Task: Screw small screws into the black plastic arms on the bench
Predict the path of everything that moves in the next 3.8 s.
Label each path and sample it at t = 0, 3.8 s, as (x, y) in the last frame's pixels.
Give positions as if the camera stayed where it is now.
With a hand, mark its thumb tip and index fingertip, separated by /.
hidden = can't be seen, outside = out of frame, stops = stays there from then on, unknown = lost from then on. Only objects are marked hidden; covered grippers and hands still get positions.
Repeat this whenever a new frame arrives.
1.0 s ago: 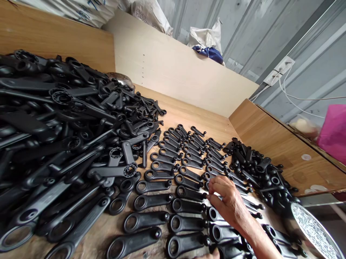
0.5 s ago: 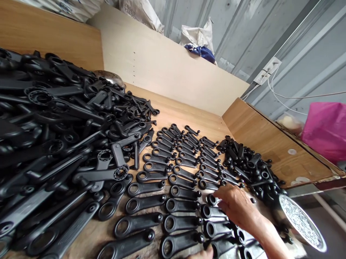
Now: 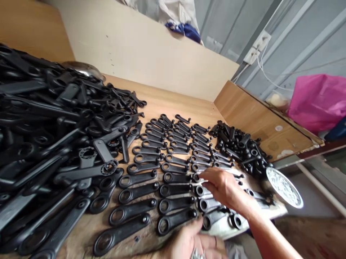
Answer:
right hand: (206, 184)/(202, 187) (211, 197)/(205, 195)

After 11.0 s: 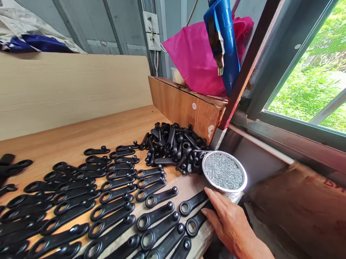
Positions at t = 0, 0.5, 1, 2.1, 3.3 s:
right hand: (210, 204)/(204, 190) outside unknown

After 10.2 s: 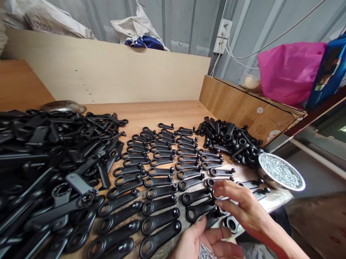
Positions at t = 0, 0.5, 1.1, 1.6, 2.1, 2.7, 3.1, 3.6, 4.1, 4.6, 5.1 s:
handful of small silver screws: (206, 253) outside outside outside outside outside outside (200, 258) (202, 255) hidden hidden
left hand: (203, 214)/(232, 240) (205, 214)/(229, 229) (205, 220)/(229, 251) (194, 221)/(234, 254) (198, 220)/(230, 253) (199, 212)/(221, 236) (196, 218)/(224, 254) (192, 215)/(239, 252) (197, 212)/(231, 252) (197, 211)/(230, 250) (200, 212)/(235, 252)
right hand: (216, 200)/(212, 203) (216, 248)/(212, 255) (223, 232)/(219, 233) (203, 164)/(206, 169) (202, 165)/(206, 171) (208, 258)/(201, 255) (215, 245)/(212, 249) (207, 160)/(208, 158) (200, 149)/(202, 151) (199, 142)/(203, 140) (195, 144)/(196, 144)

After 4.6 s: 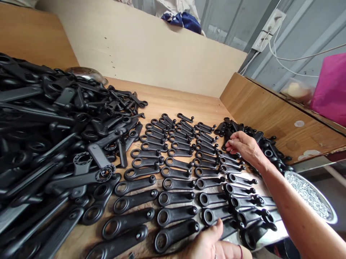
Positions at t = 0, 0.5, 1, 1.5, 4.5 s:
left hand: (214, 214)/outside (213, 214)/outside (209, 222)/outside (212, 218)/outside (216, 211)/outside
right hand: (227, 142)/(230, 142) (220, 143)/(219, 143) (218, 144)/(217, 144) (217, 144)/(217, 145) (237, 237)/(227, 234)

